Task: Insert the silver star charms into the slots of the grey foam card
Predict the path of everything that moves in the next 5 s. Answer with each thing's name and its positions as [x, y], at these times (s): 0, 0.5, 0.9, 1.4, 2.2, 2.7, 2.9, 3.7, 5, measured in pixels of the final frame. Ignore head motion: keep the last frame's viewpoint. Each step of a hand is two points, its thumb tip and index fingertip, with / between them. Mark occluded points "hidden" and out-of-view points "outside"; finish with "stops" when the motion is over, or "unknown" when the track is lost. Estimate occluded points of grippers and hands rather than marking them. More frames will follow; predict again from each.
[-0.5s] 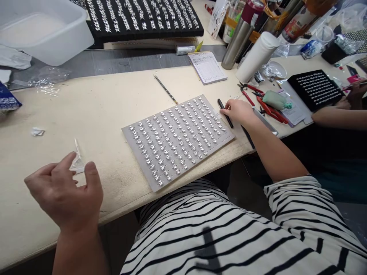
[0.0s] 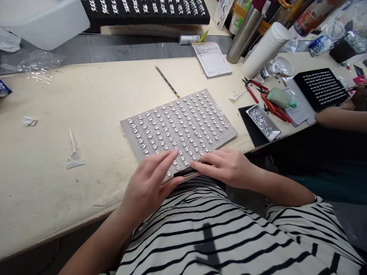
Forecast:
black pen with gold trim: [188, 171] [230, 173] [268, 112] [236, 114] [245, 111] [243, 111] [256, 105] [263, 116] [157, 106]
black pen cap: [179, 173] [203, 180] [187, 166] [213, 86] [224, 83] [231, 80] [231, 72] outside outside
blue tape dispenser: [3, 89] [3, 89] [3, 89] [3, 89] [3, 89] [3, 89] [3, 89] [3, 89] outside
left hand: [176, 174]/[177, 157] [207, 184]/[201, 184] [189, 169]/[177, 180] [210, 99]/[212, 95] [222, 95]/[223, 93] [226, 96]/[229, 90] [226, 91]/[229, 85] [85, 29]/[55, 2] [55, 108]/[12, 109]
right hand: [205, 167]/[194, 161] [209, 183]/[203, 172] [260, 102]/[252, 103] [227, 104]/[227, 106] [233, 103]/[237, 99] [233, 100]/[237, 98] [249, 93]/[252, 90] [251, 104]/[250, 93] [130, 96]/[131, 92]

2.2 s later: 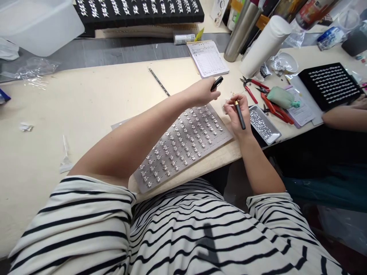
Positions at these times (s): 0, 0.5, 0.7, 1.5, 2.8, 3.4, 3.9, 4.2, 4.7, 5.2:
black pen with gold trim: [239, 114] [237, 113] [250, 106] [255, 120] [145, 109] outside [33, 98] [57, 104] [201, 73] [219, 99]
black pen cap: [217, 83] [224, 81] [226, 72] [26, 1] outside [6, 121] [3, 121] [1, 121] outside hidden
blue tape dispenser: [3, 96] [3, 96] [3, 96] [3, 96] outside outside outside outside outside outside
left hand: [216, 96]/[217, 94] [220, 97]/[223, 91] [221, 92]/[224, 85] [62, 35]/[29, 9] [45, 114]/[5, 116] [31, 120]/[6, 122] [29, 121]/[8, 121] [26, 121]/[8, 120] outside unknown
right hand: [226, 105]/[231, 100] [226, 102]/[232, 99] [243, 94]/[247, 91] [240, 107]/[241, 95] [107, 104]/[110, 99] outside [27, 111]/[8, 90] [47, 99]/[37, 92] [183, 73]/[194, 67] [210, 98]/[218, 96]

